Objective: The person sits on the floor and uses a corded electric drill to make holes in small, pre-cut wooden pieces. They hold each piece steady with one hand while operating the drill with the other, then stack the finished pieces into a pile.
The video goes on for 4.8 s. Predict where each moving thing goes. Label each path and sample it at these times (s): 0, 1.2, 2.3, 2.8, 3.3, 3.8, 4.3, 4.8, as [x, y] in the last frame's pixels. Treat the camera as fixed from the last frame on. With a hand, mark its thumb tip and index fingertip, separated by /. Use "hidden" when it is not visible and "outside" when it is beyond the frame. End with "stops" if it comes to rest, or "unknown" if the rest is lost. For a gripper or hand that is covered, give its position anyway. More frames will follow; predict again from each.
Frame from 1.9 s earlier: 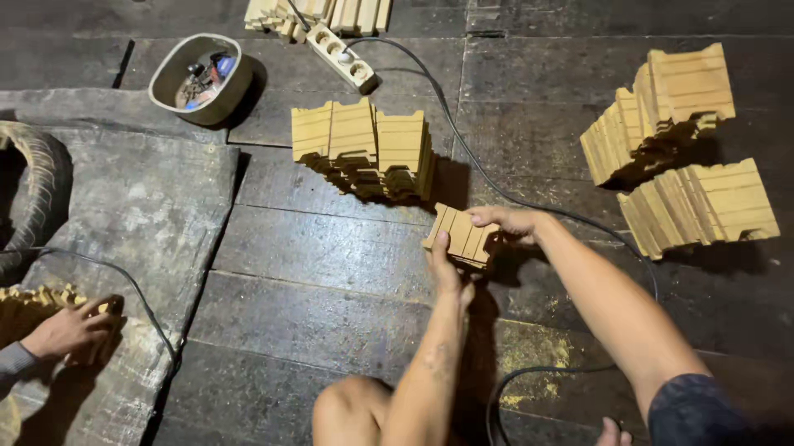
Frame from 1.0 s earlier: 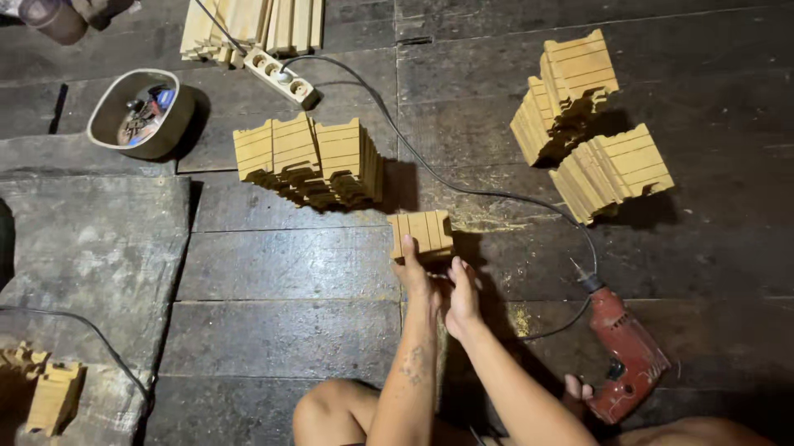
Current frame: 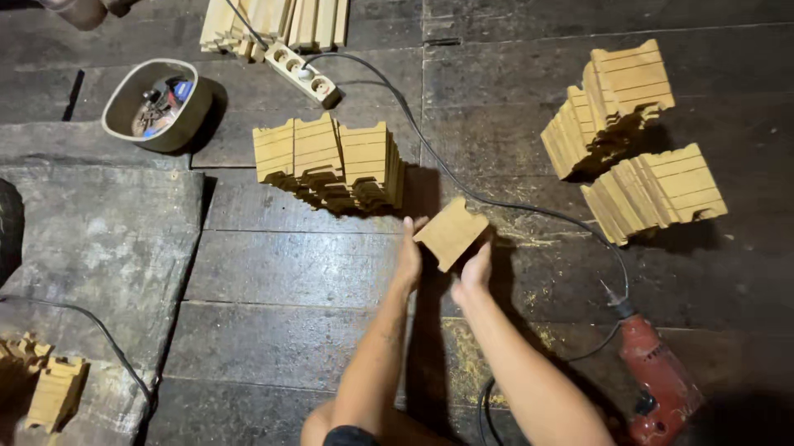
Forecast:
short stack of notched wooden pieces: [452, 234] [441, 174] [417, 171] [413, 172] [419, 169] [419, 181] stops
left hand: [409, 216]/[434, 216] [415, 209]/[410, 207] [365, 181]/[381, 185] [365, 168]/[379, 168] [361, 214]/[375, 211] [342, 197]/[350, 213] [305, 184]/[298, 205] [189, 183]/[202, 170]
right hand: [487, 229]/[470, 225] [449, 149]/[427, 155] [436, 127]/[430, 117] [434, 127]/[427, 120] [435, 120]/[430, 113] [347, 108]/[357, 131] [303, 134]/[311, 116] [320, 117]/[331, 91]

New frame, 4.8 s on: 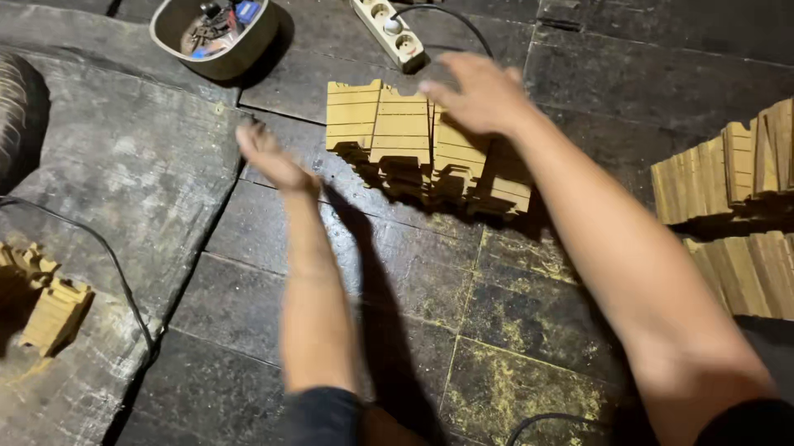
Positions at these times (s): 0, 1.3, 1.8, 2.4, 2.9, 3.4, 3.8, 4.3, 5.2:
red corded electric drill: outside outside outside outside outside outside outside outside [668, 443]
left hand: [242, 131]/[257, 115] [244, 190]/[228, 176] outside/[722, 238] [785, 250]/[724, 221] [783, 243]/[713, 209] outside [782, 319]/outside outside outside
right hand: [418, 86]/[434, 55] [697, 190]/[735, 156] outside/[773, 244] outside/[776, 246] outside/[793, 246] outside outside outside outside

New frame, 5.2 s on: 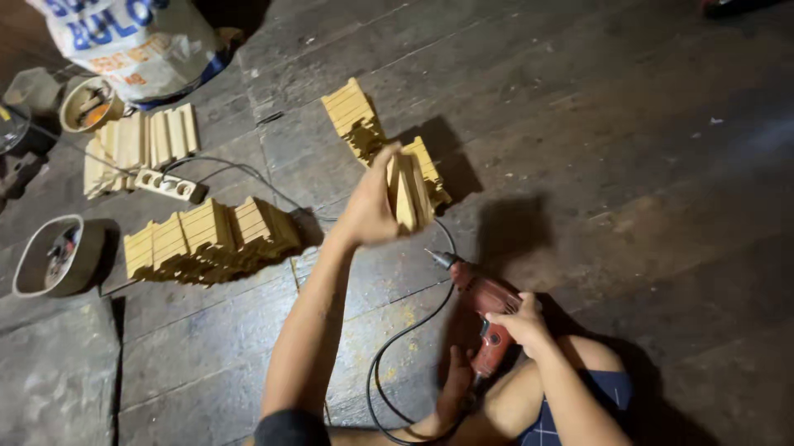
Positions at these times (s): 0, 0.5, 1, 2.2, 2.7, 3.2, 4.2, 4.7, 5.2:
red corded electric drill: [486, 301] [480, 298] [480, 299] [597, 301] [619, 307] [552, 317] [427, 335] [387, 350] [373, 347]
small handful of notched wooden pieces: [407, 192] [411, 156] [409, 153] [435, 257] [426, 246] [434, 263] stops
left hand: [419, 234]/[401, 144] [421, 190]/[426, 128] [423, 181]/[421, 132] [433, 280]/[432, 237] [461, 251]/[436, 235] [426, 289]/[404, 255] [364, 321]/[360, 313] [372, 322]/[369, 320] [371, 321]/[370, 322]
right hand: [488, 313]/[512, 298] [479, 318]/[505, 302] [482, 315]/[504, 300] [608, 331]/[602, 305] [633, 345]/[629, 315] unknown

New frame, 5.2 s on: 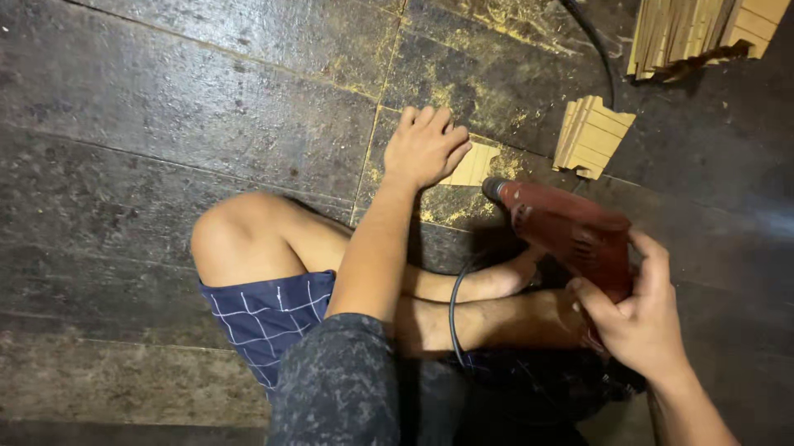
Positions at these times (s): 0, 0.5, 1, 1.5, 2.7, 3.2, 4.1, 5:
red corded electric drill: [567, 230] [562, 230] [561, 229] [551, 228] [529, 223] [523, 221] [592, 270] [566, 257]
flat notched wooden piece: [469, 164] [469, 163] [469, 162] [468, 161] [465, 159] [465, 160] [474, 174] [451, 166]
left hand: [469, 144]/[457, 139] [470, 145]/[456, 139] [470, 145]/[457, 139] [469, 146]/[455, 139] [470, 143]/[458, 131] [470, 143]/[457, 133] [457, 175]/[493, 155] [455, 157]/[444, 132]
right hand: [582, 285]/[628, 233] [577, 284]/[622, 230] [575, 288]/[620, 237] [564, 287]/[607, 234] [544, 280]/[587, 225] [542, 277]/[582, 224] [595, 332]/[651, 281] [573, 304]/[612, 253]

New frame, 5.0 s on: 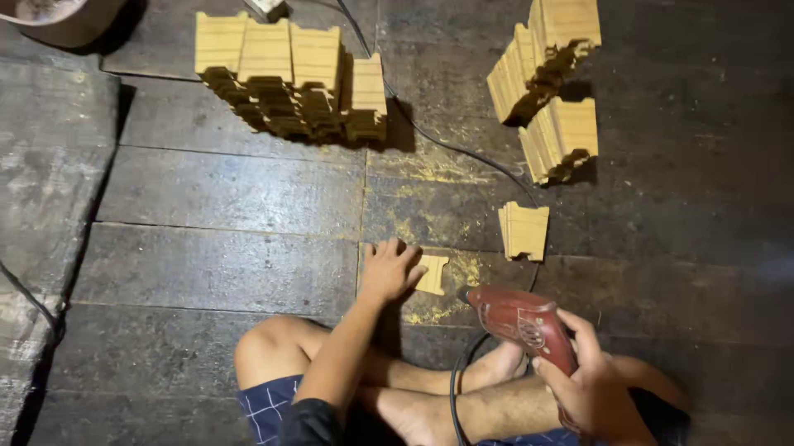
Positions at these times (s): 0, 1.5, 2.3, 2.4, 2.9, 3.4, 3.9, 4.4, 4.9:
red corded electric drill: [521, 321] [500, 298] [495, 297] [493, 297] [509, 299] [481, 298] [473, 293] [466, 293] [459, 294]
left hand: [426, 266]/[416, 250] [432, 256]/[421, 255] [432, 256]/[420, 257] [432, 256]/[421, 257] [427, 252]/[419, 250] [415, 288]/[415, 256] stops
right hand: [540, 361]/[557, 309] [517, 333]/[529, 285] [511, 333]/[527, 286] [509, 333]/[526, 286] [527, 334]/[544, 285] [496, 334]/[510, 283] [490, 328]/[500, 277] [483, 329]/[493, 278] [474, 329]/[483, 280]

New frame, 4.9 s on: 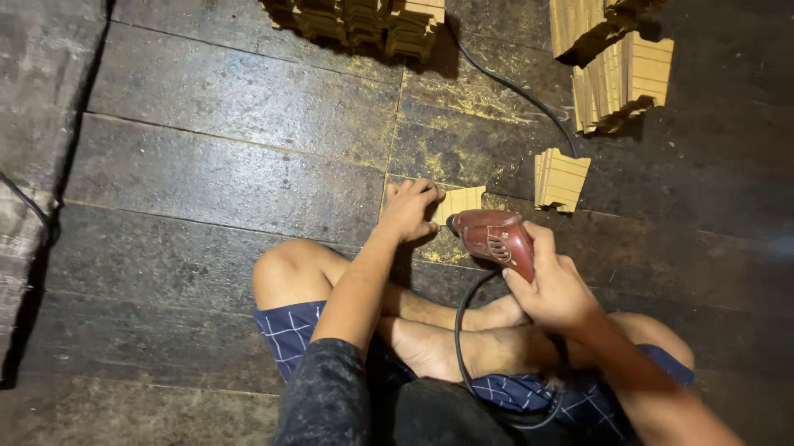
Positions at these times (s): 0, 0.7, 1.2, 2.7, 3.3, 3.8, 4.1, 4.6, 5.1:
red corded electric drill: [495, 239] [599, 278] [627, 302] [552, 254] [548, 251] [538, 249] [539, 253] [518, 253] [513, 252]
flat notched wooden piece: [458, 204] [420, 188] [356, 171] stops
left hand: [438, 230]/[437, 204] [406, 219]/[399, 187] [486, 181]/[499, 177] [474, 213]/[474, 204] [474, 213]/[474, 203] [474, 212]/[474, 202] [475, 214]/[472, 198] stops
right hand: [508, 276]/[522, 228] [610, 323]/[654, 287] [640, 347]/[683, 318] [569, 294]/[594, 248] [563, 291]/[585, 246] [551, 285]/[573, 243] [556, 292]/[580, 245] [537, 289]/[555, 244] [533, 290]/[553, 244]

